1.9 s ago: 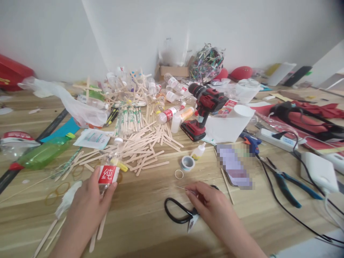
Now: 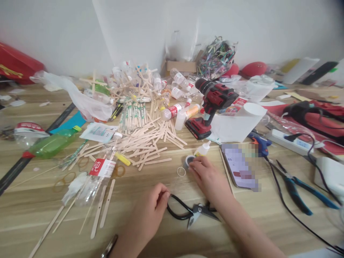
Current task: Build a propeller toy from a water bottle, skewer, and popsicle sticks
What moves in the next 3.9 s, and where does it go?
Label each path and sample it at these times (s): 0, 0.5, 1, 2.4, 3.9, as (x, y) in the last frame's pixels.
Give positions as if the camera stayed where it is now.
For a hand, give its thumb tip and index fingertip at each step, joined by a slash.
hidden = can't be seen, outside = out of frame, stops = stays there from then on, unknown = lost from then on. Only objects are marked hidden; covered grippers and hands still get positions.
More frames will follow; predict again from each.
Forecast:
black scissors: (194, 210) (194, 210) (194, 210) (203, 224) (210, 220)
piece of thin wire: (175, 187) hidden hidden hidden (184, 181)

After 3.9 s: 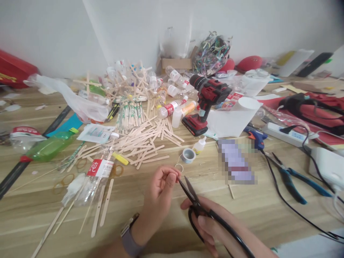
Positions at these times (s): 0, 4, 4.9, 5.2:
black scissors: (204, 213) hidden (228, 205) (225, 203)
piece of thin wire: (180, 176) (215, 176) (206, 175) (209, 175)
left hand: (176, 171)/(179, 177) (212, 179)/(211, 181) (198, 181)/(198, 187) (202, 180)/(205, 184)

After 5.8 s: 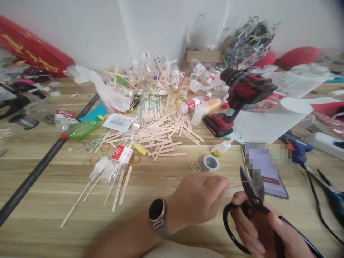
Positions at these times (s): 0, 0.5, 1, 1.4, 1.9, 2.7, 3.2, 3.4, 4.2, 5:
black scissors: (258, 209) (267, 209) (272, 210) (299, 216) (215, 216) (203, 204) stops
small white plastic ring: (196, 167) (196, 167) (196, 167) (196, 167) (196, 167) (192, 168) (186, 173) (185, 173) (188, 179) (194, 191)
piece of thin wire: (239, 184) (236, 183) (237, 184) (225, 182) (191, 166) (185, 171) (186, 174) (187, 169) (189, 180) (192, 186)
left hand: (224, 189)/(230, 186) (221, 188)/(226, 190) (222, 188)/(225, 191) (214, 184)/(219, 186) (186, 163)/(192, 165) (183, 173)/(186, 181) (185, 176)/(191, 181) (186, 174)/(189, 180) (193, 182)/(192, 190) (189, 190)/(190, 195)
right hand: (266, 207)/(232, 201) (274, 213)/(235, 199) (281, 212)/(237, 198) (301, 202)/(266, 206) (223, 220)/(203, 203) (196, 173)/(192, 175) (191, 179)/(186, 181) (191, 181)/(185, 183) (197, 183)/(189, 187) (192, 177)/(192, 184)

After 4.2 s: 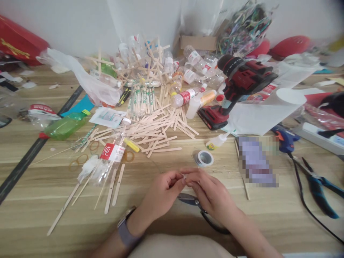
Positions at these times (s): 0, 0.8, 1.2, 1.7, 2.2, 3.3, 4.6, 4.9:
small white plastic ring: (184, 176) (190, 188) (193, 189) (191, 186) (190, 183) (180, 177) (179, 174) (177, 176)
piece of thin wire: (185, 176) (189, 182) (188, 181) (186, 177) (186, 180) (180, 178) stops
left hand: (189, 178)/(188, 186) (185, 187)/(186, 192) (187, 191)/(190, 188) (184, 188)/(188, 187) (187, 182)/(186, 188) (182, 177)/(177, 183) (179, 178)/(180, 183) (177, 180)/(178, 185)
right hand: (193, 179)/(185, 184) (188, 173)/(188, 180) (181, 178)/(185, 182) (180, 172)/(183, 176) (183, 167)/(185, 169) (187, 189)/(183, 194) (183, 179)/(177, 178) (183, 178)/(178, 181)

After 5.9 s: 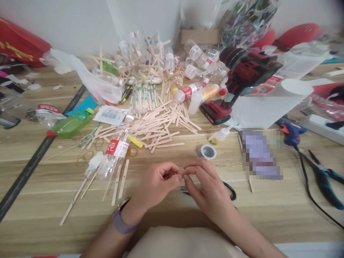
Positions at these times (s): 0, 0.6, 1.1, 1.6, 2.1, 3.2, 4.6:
piece of thin wire: (182, 173) (183, 171) (185, 174) (182, 173) (186, 175) (186, 177) (189, 181)
left hand: (180, 177)/(180, 181) (183, 175)/(182, 180) (181, 175)/(180, 180) (180, 174)/(179, 180) (180, 178)/(182, 183) (181, 176)/(183, 182) (188, 181)/(187, 187)
right hand: (188, 173)/(185, 176) (190, 172)/(182, 174) (192, 170)/(188, 175) (189, 172)/(183, 176) (191, 173)/(190, 181) (188, 175)/(188, 181) (198, 178)/(198, 186)

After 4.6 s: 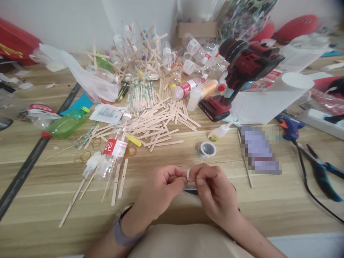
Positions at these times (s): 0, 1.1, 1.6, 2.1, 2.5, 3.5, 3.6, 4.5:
small white plastic ring: (188, 174) (183, 169) (180, 167) (185, 172) (183, 174) (184, 173) (184, 173) (188, 175)
piece of thin wire: (190, 179) (191, 176) (182, 172) (184, 177) (185, 179) (184, 179) (184, 179) (185, 173)
left hand: (188, 180)/(188, 185) (177, 168)/(176, 173) (178, 168)/(180, 173) (182, 173)/(183, 179) (184, 179)/(182, 180) (189, 177)/(183, 179) (190, 178)/(183, 180) (183, 169)/(181, 174)
right hand: (198, 176)/(199, 184) (208, 166)/(210, 172) (189, 174)/(185, 178) (188, 177)/(189, 187) (190, 174)/(191, 184) (189, 178)/(187, 182) (188, 177)/(187, 182) (193, 176)/(191, 184)

